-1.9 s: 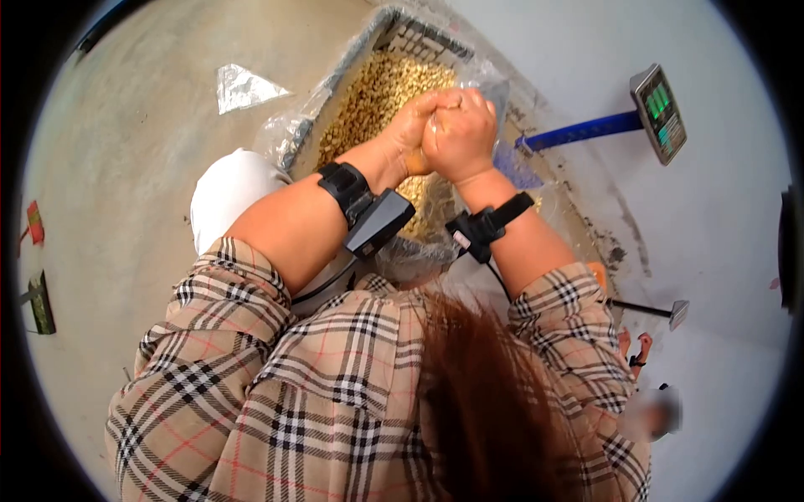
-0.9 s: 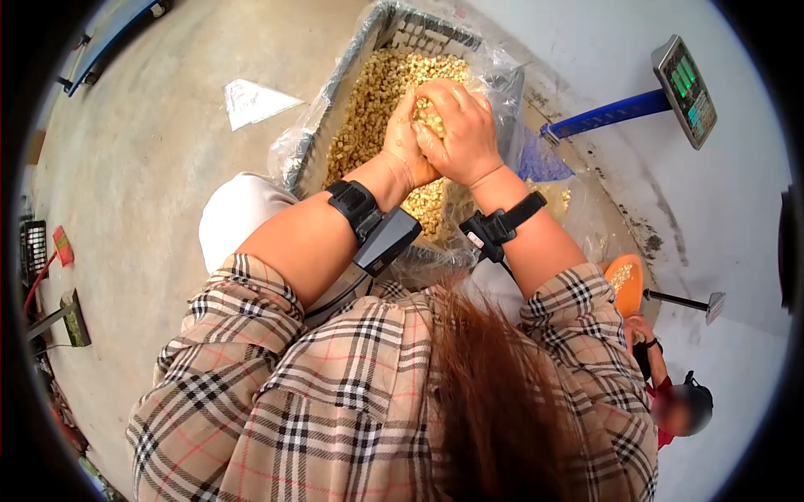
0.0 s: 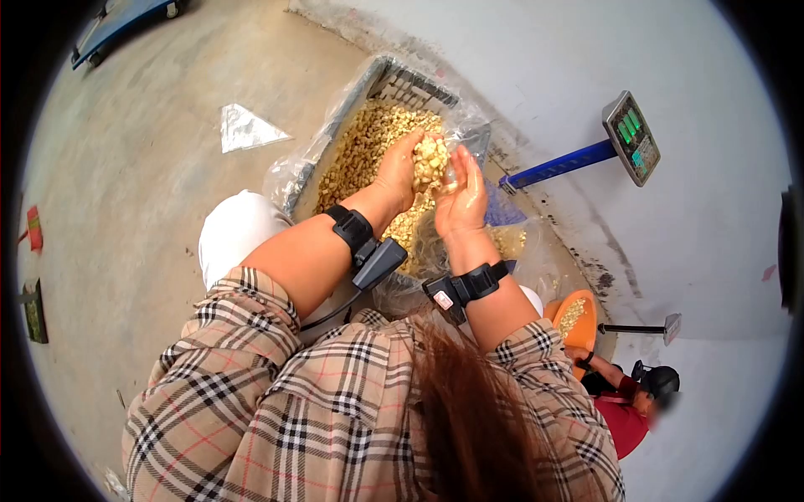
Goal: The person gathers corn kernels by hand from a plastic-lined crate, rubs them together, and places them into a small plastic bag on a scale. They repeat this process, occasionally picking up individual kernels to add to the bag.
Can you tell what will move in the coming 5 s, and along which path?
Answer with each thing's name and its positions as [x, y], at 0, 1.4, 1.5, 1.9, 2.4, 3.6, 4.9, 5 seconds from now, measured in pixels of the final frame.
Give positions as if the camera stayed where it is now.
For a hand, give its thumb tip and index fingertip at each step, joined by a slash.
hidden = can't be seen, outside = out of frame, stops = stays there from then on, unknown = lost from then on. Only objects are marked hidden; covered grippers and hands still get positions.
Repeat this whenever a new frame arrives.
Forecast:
left hand: [418, 132]/[439, 139] [432, 145]/[451, 150] [435, 146]/[454, 152] [433, 122]/[463, 146] [456, 155]/[466, 167] [429, 156]/[442, 169] [422, 151]/[433, 160] [421, 153]/[431, 162]
right hand: [475, 158]/[458, 145] [423, 165]/[426, 149] [427, 165]/[428, 152] [428, 161]/[428, 149] [426, 181]/[431, 181] [414, 184]/[420, 187] [406, 180]/[413, 183] [409, 181]/[415, 183]

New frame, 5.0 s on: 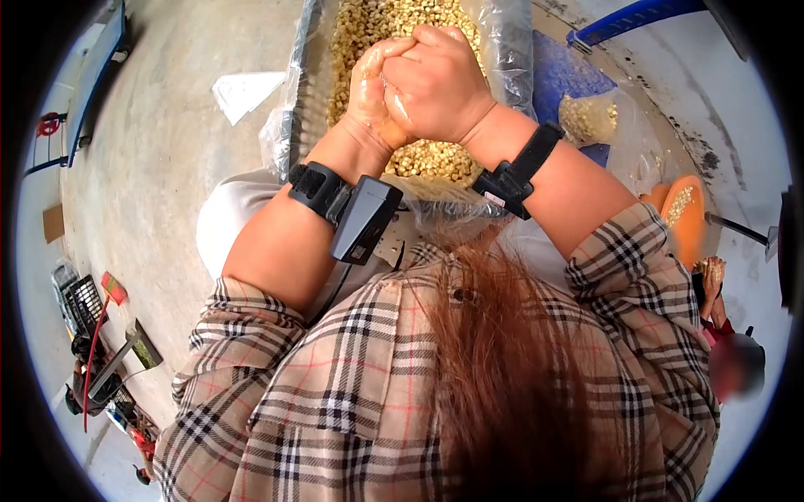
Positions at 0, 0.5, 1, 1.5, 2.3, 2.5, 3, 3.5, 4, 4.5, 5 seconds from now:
clump of corn kernels: hidden hidden [444, 44] [486, 54] [444, 57] hidden hidden hidden hidden hidden hidden
left hand: [399, 40]/[419, 45] [410, 13]/[463, 17] [405, 11]/[433, 9] [521, 67]/outside [418, 15]/[463, 18] outside/[481, 5] [429, 2]/[486, 32] [469, 41]/[502, 49] [436, 46]/[476, 61] [469, 75]/[487, 80] [452, 83]/[472, 88]
right hand: [392, 83]/[401, 83] [411, 71]/[420, 54] [499, 17]/[470, 11] [508, 36]/[463, 16] [440, 45]/[432, 19] [441, 54]/[440, 36] [453, 90]/[459, 70] [453, 106]/[463, 96] [446, 112]/[458, 101] [443, 120]/[453, 117] [442, 122]/[454, 118]

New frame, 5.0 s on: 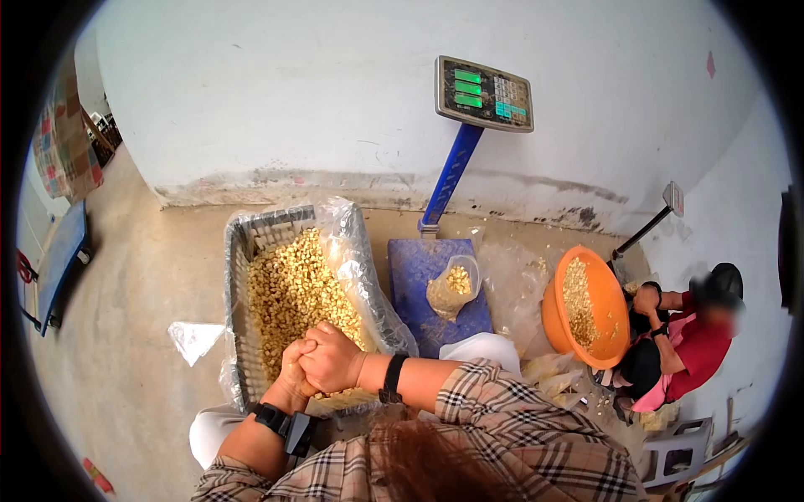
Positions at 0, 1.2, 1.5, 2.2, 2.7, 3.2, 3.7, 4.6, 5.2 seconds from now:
clump of corn kernels: hidden hidden [309, 363] [326, 352] [323, 336] [304, 343] [274, 358] hidden hidden
left hand: [310, 340]/[324, 337] [301, 330]/[323, 330] [286, 327]/[311, 318] [307, 343]/[316, 333] [326, 349]/[303, 318] [274, 322]/[305, 311] [248, 324]/[305, 320] [294, 334]/[322, 331] [310, 337]/[331, 331]
right hand: [308, 370]/[313, 366] [316, 368]/[314, 362] [306, 372]/[294, 353] [335, 323]/[313, 334] [341, 318]/[314, 322] [296, 350]/[295, 325] [284, 370]/[278, 363] [299, 374]/[305, 373] [310, 371]/[314, 369]

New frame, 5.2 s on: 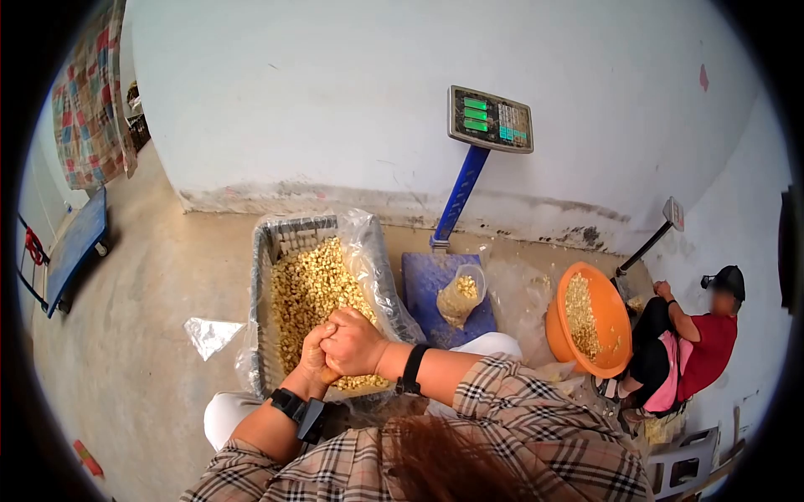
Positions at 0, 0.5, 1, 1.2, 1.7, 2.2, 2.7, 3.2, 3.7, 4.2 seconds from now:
clump of corn kernels: hidden hidden hidden hidden hidden hidden [320, 351] [317, 346] [322, 336] [331, 333]
left hand: [332, 322]/[350, 320] [329, 323]/[344, 322] [324, 330]/[336, 332] [327, 326]/[337, 331] [322, 329]/[334, 334] [321, 323]/[339, 323] [297, 320]/[322, 315] [306, 324]/[325, 315] [301, 322]/[310, 319] [335, 346]/[323, 320]
right hand: [330, 351]/[334, 349] [326, 350]/[330, 347] [328, 352]/[332, 349] [329, 352]/[333, 348] [326, 352]/[327, 348] [326, 348]/[328, 347] [311, 356]/[299, 337] [298, 354]/[292, 326] [331, 315]/[323, 310] [345, 310]/[320, 313]

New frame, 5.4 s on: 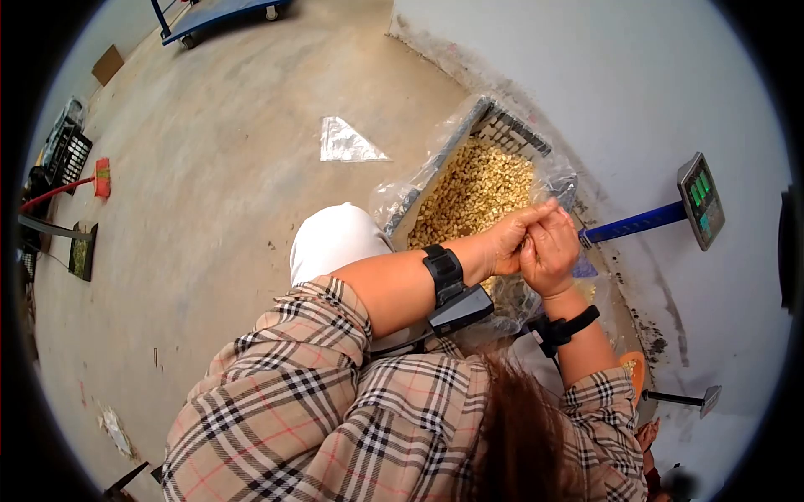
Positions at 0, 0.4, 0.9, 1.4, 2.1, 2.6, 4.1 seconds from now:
left hand: [548, 197]/[564, 224] [543, 210]/[551, 232] [530, 223]/[538, 235] [519, 225]/[528, 235] [510, 224]/[520, 233] [515, 219]/[523, 230] [509, 198]/[528, 211]
right hand: [529, 236]/[531, 222] [515, 240]/[517, 231] [507, 241]/[514, 241] [501, 242]/[506, 243] [500, 244]/[507, 244] [498, 240]/[505, 244] [504, 249]/[528, 223]

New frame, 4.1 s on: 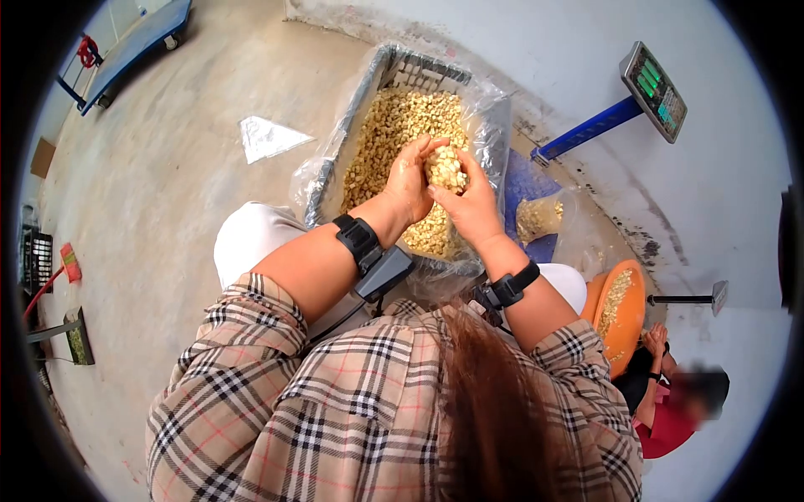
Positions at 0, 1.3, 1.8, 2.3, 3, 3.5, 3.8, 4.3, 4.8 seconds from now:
clump of corn kernels: [443, 169] [504, 192] [496, 184] [491, 185] [485, 181] [493, 179] stops
left hand: [422, 134]/[449, 141] [464, 164]/[465, 150] [484, 192]/[491, 181] [479, 189]/[481, 181] [484, 187]/[495, 171] [483, 189]/[501, 176] [484, 192]/[495, 181] [485, 165]/[483, 160] [467, 142]/[473, 136]
right hand: [433, 189]/[455, 154] [510, 195]/[511, 175] [505, 181]/[503, 163] [498, 182]/[496, 166] [503, 182]/[497, 160] [505, 182]/[502, 160] [506, 182]/[503, 160] [507, 180]/[499, 159] [513, 180]/[503, 162]

